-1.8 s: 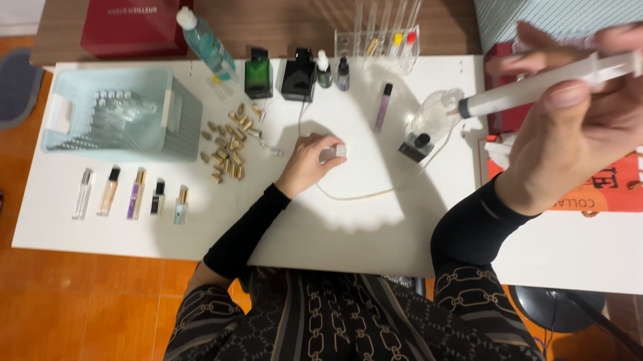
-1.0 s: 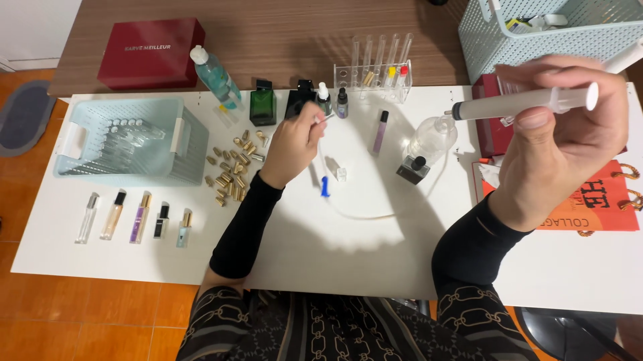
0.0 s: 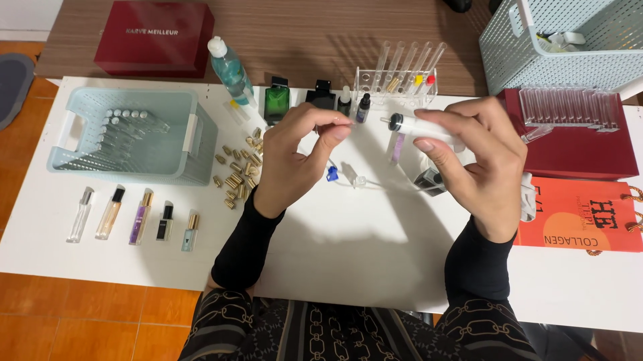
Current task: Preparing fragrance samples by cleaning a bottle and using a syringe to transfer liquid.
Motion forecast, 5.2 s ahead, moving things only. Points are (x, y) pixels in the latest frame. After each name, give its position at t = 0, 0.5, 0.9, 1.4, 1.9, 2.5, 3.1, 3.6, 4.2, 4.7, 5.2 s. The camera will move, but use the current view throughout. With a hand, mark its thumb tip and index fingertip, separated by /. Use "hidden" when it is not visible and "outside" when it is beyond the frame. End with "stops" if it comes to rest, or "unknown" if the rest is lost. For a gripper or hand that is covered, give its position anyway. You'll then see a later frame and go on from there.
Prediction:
clear plastic syringe: (427, 131) (402, 148) (391, 152) (489, 126) (509, 123) (526, 114) (416, 137) (348, 143) (328, 158) (322, 154) (387, 154)
clear tube with blue clamp: (332, 174) (327, 182) (339, 177) (349, 131) (354, 133) (357, 120) (326, 125) (286, 140) (278, 116) (263, 106) (315, 117)
left hand: (346, 128)/(344, 121) (348, 128)/(348, 125) (328, 125)/(344, 128) (340, 120)/(349, 122) (355, 122)/(356, 135) (357, 125)/(364, 101) (361, 156)/(368, 126) (326, 135)/(359, 131) (287, 122)/(318, 138) (273, 120)/(305, 133) (339, 134)/(360, 124)
right hand: (414, 143)/(429, 118) (393, 155)/(397, 130) (383, 161)/(386, 138) (469, 132)/(475, 114) (504, 124)/(508, 110) (522, 113)/(524, 95) (429, 144)/(445, 115) (362, 167)/(378, 165) (351, 191)/(368, 187) (361, 200)/(377, 196) (398, 215)/(429, 156)

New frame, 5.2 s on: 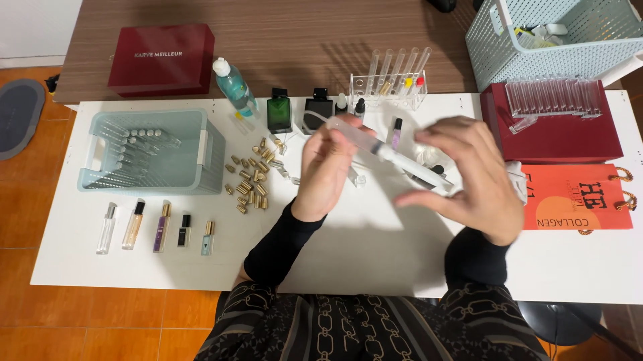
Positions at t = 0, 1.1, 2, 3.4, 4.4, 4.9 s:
clear plastic syringe: (382, 150) (521, 154) (493, 131) (469, 135) (388, 168) (385, 173)
clear tube with blue clamp: (309, 120) (376, 225) (371, 222) (356, 233) (345, 188) (344, 179)
left hand: (334, 135)/(354, 124) (396, 168)/(407, 152) (400, 164)/(403, 155) (389, 163)/(396, 172) (263, 110)/(281, 111) (214, 112)/(240, 104)
right hand: (396, 209)/(421, 150) (536, 151)/(525, 149) (601, 122)/(513, 148) (559, 108)/(492, 148) (358, 211)/(359, 166) (365, 193)/(354, 163)

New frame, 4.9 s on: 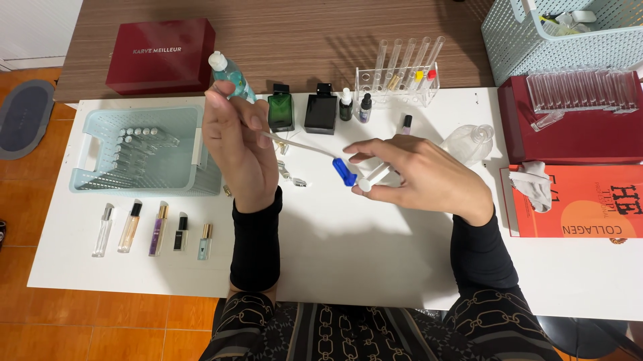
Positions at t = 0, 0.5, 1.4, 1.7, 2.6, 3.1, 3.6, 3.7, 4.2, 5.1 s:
clear plastic syringe: (387, 166) (395, 163) (390, 171) (394, 169) (578, 139) (627, 128) (617, 111) (613, 106) (617, 95) (572, 116)
clear tube with blue clamp: hidden (369, 143) (364, 154) (364, 161) (375, 206) (356, 194) (370, 189) (392, 194) stops
small clear glass vial: (369, 175) (369, 175) (369, 175) (369, 175) (369, 175) (369, 175) (369, 175) (369, 175) (380, 169) (471, 151)
left hand: (209, 101)/(236, 93) (330, 143)/(324, 117) (340, 157)/(337, 141) (349, 167)/(344, 153) (357, 178)/(359, 164) (332, 177)/(343, 179) (326, 179)/(332, 152) (330, 180)/(339, 160) (365, 180)/(361, 164) (429, 160)/(427, 141)
right hand: (365, 187)/(355, 156) (374, 166)/(364, 144) (384, 175)/(359, 153) (358, 180)/(362, 165) (545, 127)/(540, 131) outside (587, 168)/(553, 170) (584, 165)/(548, 167) outside/(602, 114) outside/(602, 141)

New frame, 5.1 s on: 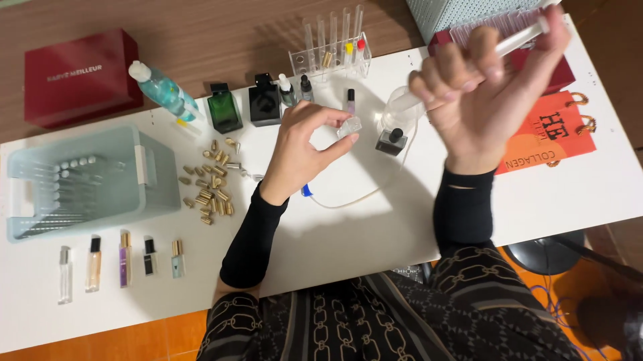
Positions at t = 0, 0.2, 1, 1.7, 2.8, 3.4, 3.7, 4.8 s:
clear plastic syringe: (470, 66) (451, 72) (426, 82) (400, 87) (381, 76) (433, 54) (435, 55) (412, 84)
small clear glass vial: (349, 127) (353, 128) (355, 127) (342, 133) (331, 127) (331, 144) (333, 151) (320, 164)
left hand: (355, 137)/(348, 118) (359, 139)/(353, 120) (362, 141)/(355, 122) (358, 146)/(349, 127) (340, 138)/(334, 123) (335, 154)/(330, 142) (334, 162)/(332, 147) (319, 158)/(320, 146)
right hand: (567, 26)/(497, 86) (538, 26)/(476, 89) (500, 23)/(457, 86) (432, 51)/(428, 78) (384, 73)/(392, 47) (448, 40)/(466, 30) (451, 42)/(468, 31) (428, 73)/(440, 56)

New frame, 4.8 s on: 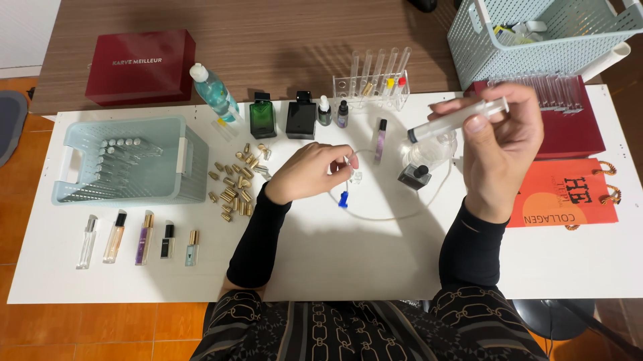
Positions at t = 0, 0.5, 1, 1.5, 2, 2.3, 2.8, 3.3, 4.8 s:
clear plastic syringe: (455, 121) (428, 150) (408, 162) (395, 154) (386, 160) (388, 159) (379, 163) (443, 153) (503, 133)
clear tube with blue clamp: (344, 200) (323, 190) (309, 204) (305, 188) (312, 175) (315, 170) (327, 178) (288, 174) (305, 150)
left hand: (347, 172)/(350, 161) (348, 163)/(348, 155) (346, 163)/(350, 155) (335, 145)/(338, 136) (339, 146)/(340, 139) (339, 145)/(339, 139) (321, 144)/(335, 147) (339, 148)/(341, 137) (354, 158)/(359, 122)
right hand: (473, 114)/(486, 101) (432, 152)/(448, 135) (417, 163)/(427, 149) (394, 162)/(391, 142) (375, 168)/(379, 147) (377, 165)/(383, 146) (370, 172)/(377, 156) (428, 156)/(437, 144) (499, 127)/(510, 119)

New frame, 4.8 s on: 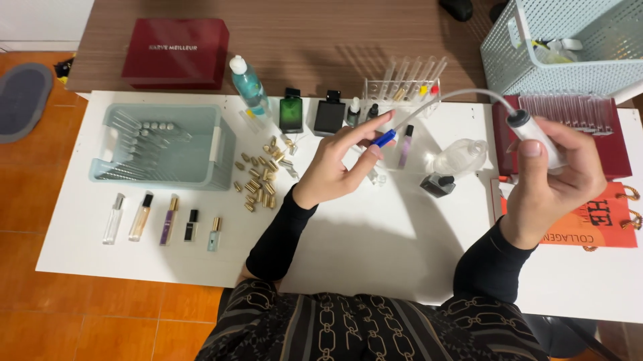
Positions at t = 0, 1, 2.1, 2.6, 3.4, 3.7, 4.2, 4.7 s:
clear plastic syringe: (535, 138) (420, 157) (389, 141) (384, 143) (443, 150) (514, 150) (626, 127) (571, 81)
clear tube with blue clamp: (384, 138) (330, 140) (323, 80) (320, 89) (353, 111) (372, 128) (433, 196) (417, 184)
left hand: (377, 150)/(388, 113) (404, 158)/(422, 130) (370, 96)/(390, 118) (361, 98)/(383, 119) (409, 103)/(446, 109) (436, 151)/(460, 138) (431, 149)/(447, 112) (437, 129)/(443, 118)
right hand: (533, 132)/(542, 125) (423, 169)/(434, 144) (393, 183)/(399, 189) (391, 193)/(398, 198) (435, 183)/(482, 149) (528, 181)/(528, 146) outside (607, 78)/(579, 76)

